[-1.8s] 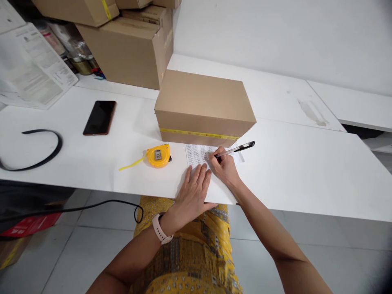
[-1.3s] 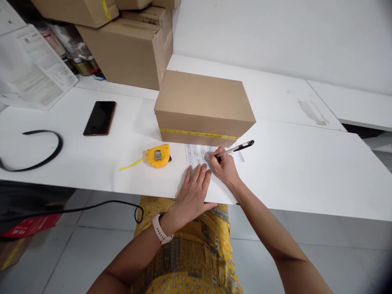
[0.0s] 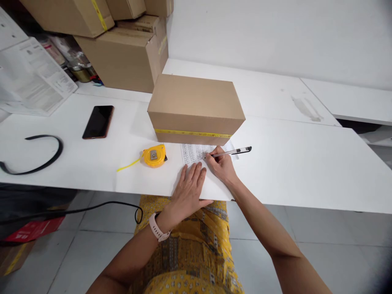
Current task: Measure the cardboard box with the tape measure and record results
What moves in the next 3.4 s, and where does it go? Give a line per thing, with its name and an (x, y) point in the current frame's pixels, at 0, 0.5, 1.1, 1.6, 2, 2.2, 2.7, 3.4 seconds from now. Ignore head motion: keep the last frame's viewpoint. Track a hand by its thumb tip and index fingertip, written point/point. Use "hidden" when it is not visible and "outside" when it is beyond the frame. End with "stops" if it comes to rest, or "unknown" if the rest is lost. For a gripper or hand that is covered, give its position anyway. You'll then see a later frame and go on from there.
yellow tape measure: (154, 155) (154, 155) (154, 155) (157, 156) (165, 168) (192, 208) (148, 159) (109, 84)
black and white pen: (228, 153) (228, 153) (241, 149) (260, 171) (249, 168) stops
right hand: (206, 154)/(211, 159) (205, 155)/(210, 159) (218, 149)/(219, 152) (262, 161)/(257, 154) (264, 169)/(258, 158) (216, 206)/(208, 192) (274, 162)/(266, 170) (234, 99)/(240, 105)

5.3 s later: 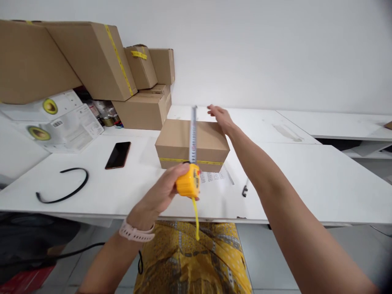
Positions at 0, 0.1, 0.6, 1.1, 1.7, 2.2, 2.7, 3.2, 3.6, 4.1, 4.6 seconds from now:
yellow tape measure: (189, 180) (165, 175) (154, 148) (205, 190) (218, 201) (190, 188) (167, 189) (166, 174) (191, 224) (182, 208) (162, 181)
small cardboard box with yellow tape: (192, 145) (192, 145) (200, 142) (200, 134) (199, 133) (200, 134) (203, 156) (198, 143) stops
left hand: (190, 165)/(197, 172) (168, 165)/(170, 161) (155, 136)/(160, 138) (214, 179)/(209, 178) (226, 194)/(220, 192) (199, 192)/(188, 175) (171, 186)/(167, 178) (174, 175)/(167, 163) (193, 236)/(195, 211) (187, 218)/(179, 181) (165, 186)/(166, 172)
right hand: (211, 105)/(211, 113) (232, 106)/(225, 114) (231, 120)/(232, 127) (226, 114)/(217, 102) (224, 115)/(211, 110) (214, 118)/(216, 114) (226, 160)/(227, 152) (225, 140)/(220, 133) (267, 152)/(248, 153) (228, 196)/(230, 211) (251, 180)/(248, 174)

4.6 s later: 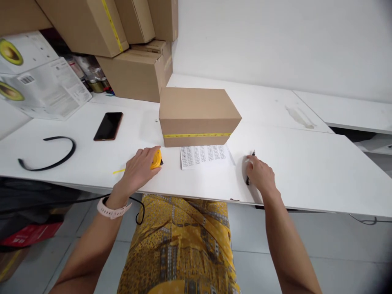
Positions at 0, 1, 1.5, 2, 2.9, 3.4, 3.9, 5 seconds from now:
black and white pen: (250, 168) (229, 168) (233, 165) (233, 165) (234, 165) (234, 166) (234, 168) (234, 160)
left hand: (158, 164)/(160, 148) (209, 201)/(207, 179) (206, 192)/(208, 179) (207, 194)/(209, 179) stops
right hand: (250, 164)/(248, 158) (207, 164)/(212, 164) (210, 167)/(217, 171) (210, 168)/(216, 172) (211, 167)/(218, 172) (211, 167)/(218, 171) (213, 165)/(216, 164) (211, 166)/(216, 170)

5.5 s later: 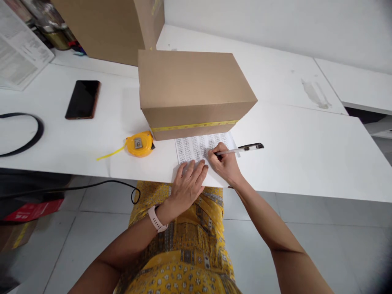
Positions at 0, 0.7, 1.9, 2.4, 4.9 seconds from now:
yellow tape measure: (139, 144) (139, 144) (139, 144) (139, 144) (109, 78)
black and white pen: (237, 149) (238, 149) (238, 148) (264, 158) (247, 160)
left hand: (203, 183)/(206, 166) (202, 183)/(206, 166) (203, 184)/(206, 166) (202, 183)/(206, 166) (109, 51)/(119, 78)
right hand: (209, 152)/(215, 157) (210, 152)/(216, 157) (211, 152)/(217, 156) (239, 143)/(239, 145) (236, 77)/(238, 89)

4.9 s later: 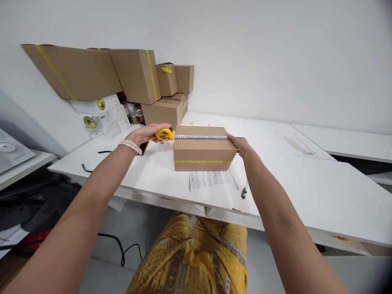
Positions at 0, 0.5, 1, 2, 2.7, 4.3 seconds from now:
yellow tape measure: (164, 135) (162, 136) (222, 185) (221, 182) (170, 141) (202, 193)
small cardboard box with yellow tape: (204, 149) (204, 149) (204, 149) (204, 149) (212, 143) (203, 136)
left hand: (173, 127)/(170, 135) (171, 126)/(171, 131) (225, 168)/(223, 174) (228, 166)/(225, 174) (173, 130)/(173, 133) (205, 172)/(208, 178)
right hand: (226, 134)/(229, 140) (226, 135)/(232, 140) (208, 121)/(212, 125) (217, 117)/(215, 122) (233, 123)/(235, 129) (225, 113)/(222, 121)

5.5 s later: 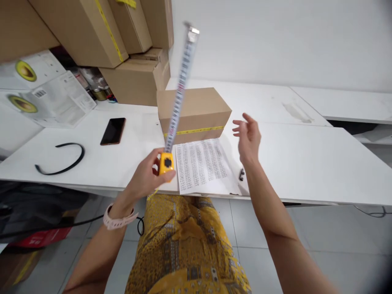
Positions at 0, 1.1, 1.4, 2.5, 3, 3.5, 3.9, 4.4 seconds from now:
yellow tape measure: (167, 165) (159, 155) (154, 156) stops
black and white pen: (243, 171) (244, 164) (270, 174) (246, 177) (244, 176) stops
left hand: (174, 165)/(168, 151) (161, 161)/(162, 147) (202, 200)/(204, 188) (215, 196)/(217, 184) stops
right hand: (234, 124)/(237, 114) (243, 164)/(241, 159) (258, 171)/(260, 166) (214, 170)/(219, 174) (214, 169)/(220, 174) stops

